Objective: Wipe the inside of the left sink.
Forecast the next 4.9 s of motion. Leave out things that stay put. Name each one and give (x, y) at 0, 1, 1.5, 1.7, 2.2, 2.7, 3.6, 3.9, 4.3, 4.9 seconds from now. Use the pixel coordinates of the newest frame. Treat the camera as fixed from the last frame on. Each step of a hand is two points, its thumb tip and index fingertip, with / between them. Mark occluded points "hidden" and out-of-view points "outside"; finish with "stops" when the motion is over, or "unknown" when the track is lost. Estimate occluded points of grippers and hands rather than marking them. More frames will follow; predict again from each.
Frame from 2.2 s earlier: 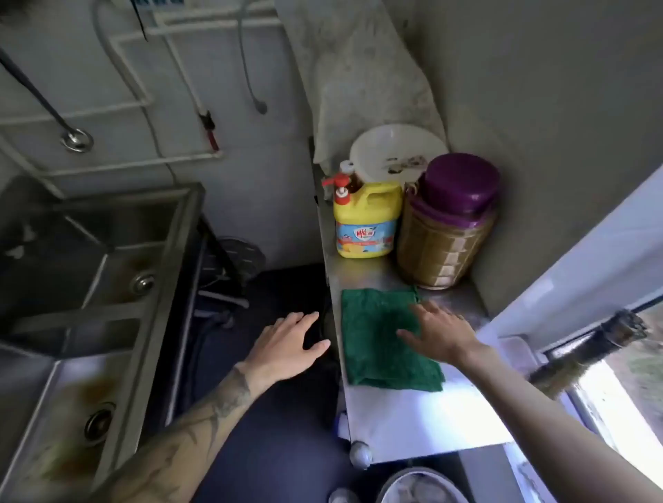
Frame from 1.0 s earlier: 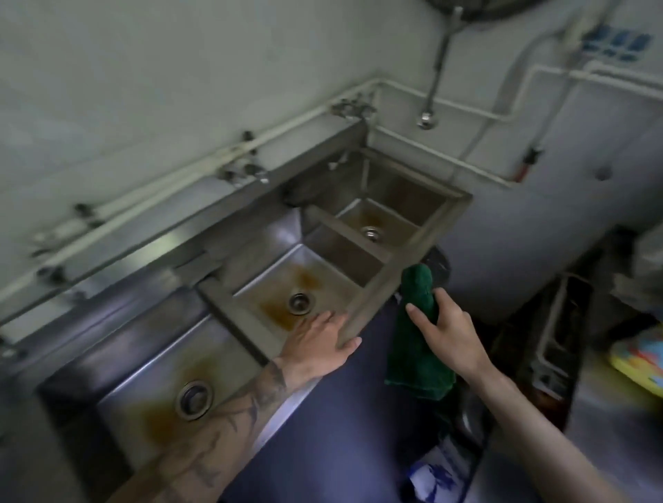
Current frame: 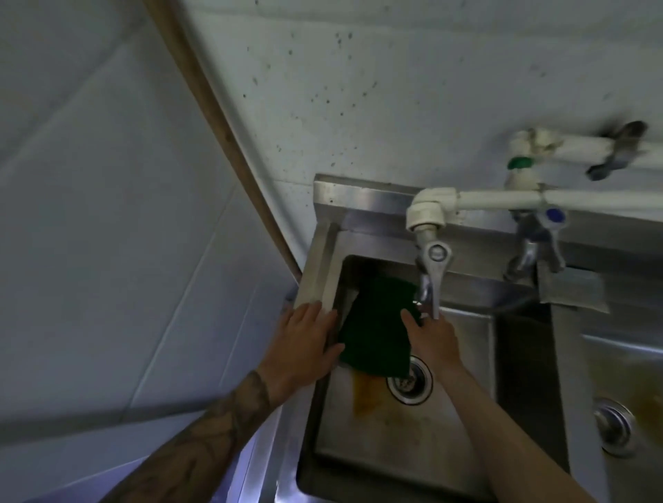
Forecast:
green rag: (379, 328) (368, 338) (387, 335) (378, 333) (362, 338) (367, 339) (365, 359) (366, 338) (364, 363) (358, 372)
left hand: (342, 342)/(333, 310) (334, 331)/(325, 300) (335, 332)/(325, 300) (335, 332)/(325, 299) (336, 332)/(325, 299) (336, 331)/(325, 299) (336, 332)/(325, 298) (336, 332)/(326, 298) (337, 333)/(325, 298) (324, 375)/(314, 340)
right hand: (403, 307)/(410, 312) (344, 347)/(351, 323) (373, 331)/(378, 314) (361, 325)/(370, 309) (346, 338)/(349, 318) (353, 342)/(354, 321) (351, 362)/(353, 340) (348, 342)/(355, 320) (348, 366)/(354, 343) (343, 380)/(345, 356)

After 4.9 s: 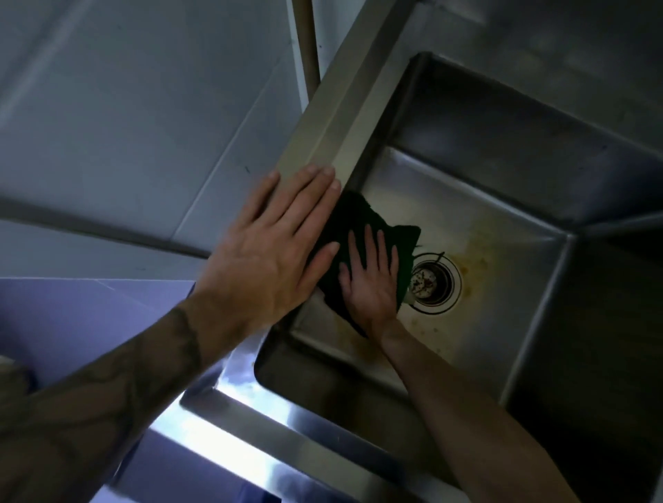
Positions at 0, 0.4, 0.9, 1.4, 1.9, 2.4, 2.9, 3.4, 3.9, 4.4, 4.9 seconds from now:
green rag: (368, 259) (356, 298) (349, 304) (377, 320) (387, 318) (428, 335) (470, 346) (470, 347) (484, 341) (485, 338) (491, 328)
right hand: (345, 264)/(356, 236) (330, 309)/(335, 274) (322, 320)/(319, 288) (357, 333)/(356, 298) (367, 326)/(370, 293) (406, 348)/(410, 313) (450, 349)/(465, 320) (446, 350)/(466, 323) (462, 344)/(480, 318) (472, 338)/(488, 316) (477, 327)/(494, 306)

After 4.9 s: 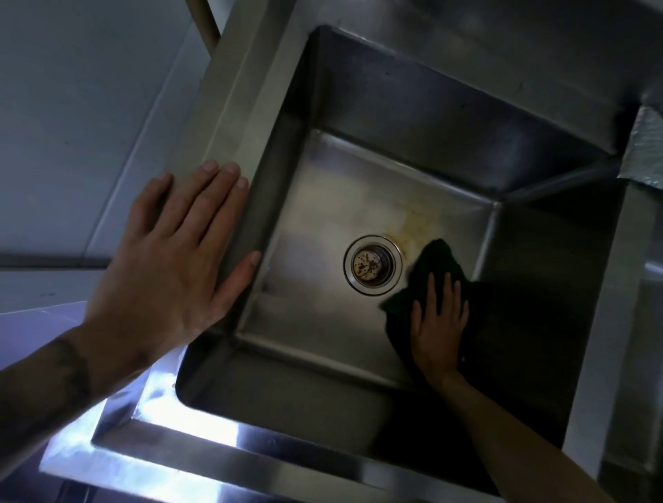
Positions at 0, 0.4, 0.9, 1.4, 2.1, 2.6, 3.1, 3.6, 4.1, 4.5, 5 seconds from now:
green rag: (433, 301) (438, 262) (436, 240) (423, 230) (453, 239) (376, 207) (305, 171) (306, 141) (299, 154) (294, 164) (289, 181)
right hand: (420, 301)/(435, 278) (427, 256)/(442, 236) (427, 231)/(439, 210) (412, 221)/(426, 201) (444, 224)/(463, 208) (358, 204)/(376, 177) (299, 147)/(310, 136) (305, 124)/(312, 116) (306, 131)/(306, 129) (301, 143)/(304, 138) (293, 171)/(290, 166)

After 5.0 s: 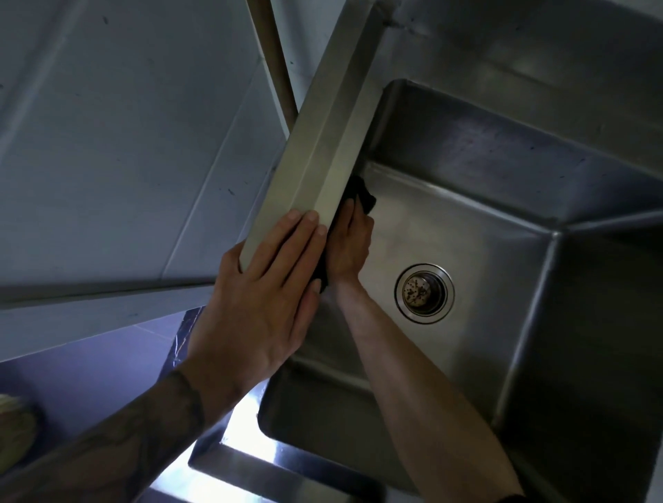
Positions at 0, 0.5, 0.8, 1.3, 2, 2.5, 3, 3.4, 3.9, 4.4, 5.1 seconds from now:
green rag: (347, 213) (343, 218) (345, 218) (342, 234) (332, 247) (325, 265) (302, 340) (295, 361) (301, 384) (322, 401) (346, 422)
left hand: (314, 283)/(309, 228) (312, 279)/(310, 227) (313, 278)/(310, 226) (314, 277)/(310, 228) (315, 280)/(310, 228) (311, 277)/(307, 228) (311, 276)/(310, 226) (313, 274)/(311, 226) (315, 276)/(311, 225) (284, 381)/(272, 323) (302, 414)/(260, 357)
right hand: (353, 205)/(347, 198) (349, 218)/(339, 209) (348, 220)/(339, 214) (342, 232)/(337, 225) (325, 268)/(328, 241) (313, 285)/(322, 262) (308, 301)/(318, 274) (299, 353)/(301, 318) (307, 382)/(295, 362) (324, 390)/(310, 374) (358, 418)/(339, 401)

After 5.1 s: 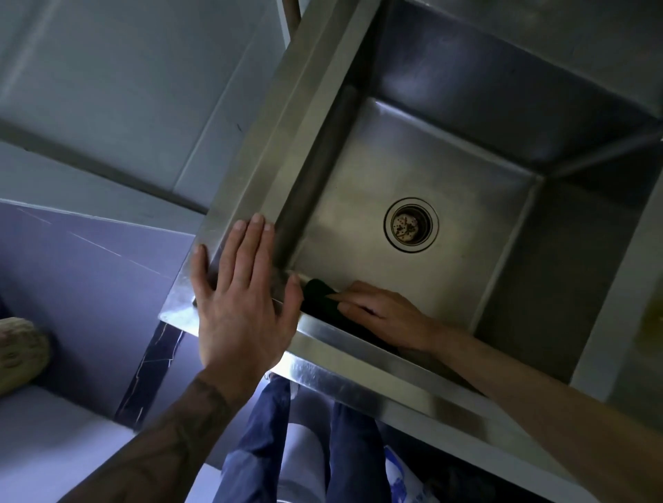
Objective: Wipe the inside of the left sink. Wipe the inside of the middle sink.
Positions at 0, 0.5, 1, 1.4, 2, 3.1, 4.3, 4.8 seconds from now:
green rag: (329, 309) (355, 321) (373, 327) (388, 335) (408, 341) (417, 340) (464, 310) (478, 356)
left hand: (290, 271)/(258, 225) (288, 273)/(257, 223) (289, 274)/(258, 224) (289, 272)/(258, 223) (289, 275)/(259, 226) (289, 275)/(260, 225) (470, 309)/(454, 270) (497, 332)/(478, 324)
right hand: (339, 303)/(325, 295) (368, 317)/(352, 311) (389, 327)/(371, 321) (404, 331)/(387, 330) (416, 333)/(406, 329) (424, 331)/(416, 331) (584, 315)/(629, 282) (595, 318)/(630, 284)

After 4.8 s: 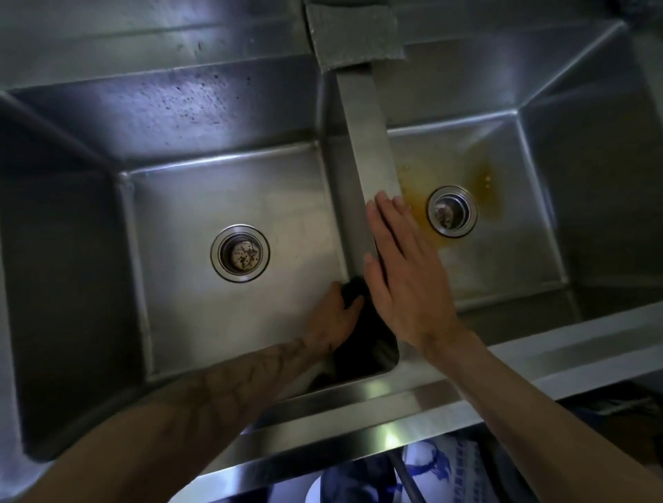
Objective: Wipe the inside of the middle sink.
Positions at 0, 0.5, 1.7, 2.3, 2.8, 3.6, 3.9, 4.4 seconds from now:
green rag: (363, 327) (374, 323) (358, 269) (355, 214) (349, 194) (347, 179) (344, 203) (343, 165)
left hand: (361, 295)/(349, 297) (352, 259)/(365, 274) (336, 241)/(341, 241) (337, 185)/(338, 180) (334, 165)/(333, 157) (329, 146)/(330, 141) (330, 168)/(329, 166) (325, 125)/(327, 126)
right hand: (374, 250)/(379, 203) (377, 247)/(379, 204) (378, 246)/(379, 203) (378, 249)/(377, 205) (377, 246)/(376, 201) (359, 251)/(376, 197) stops

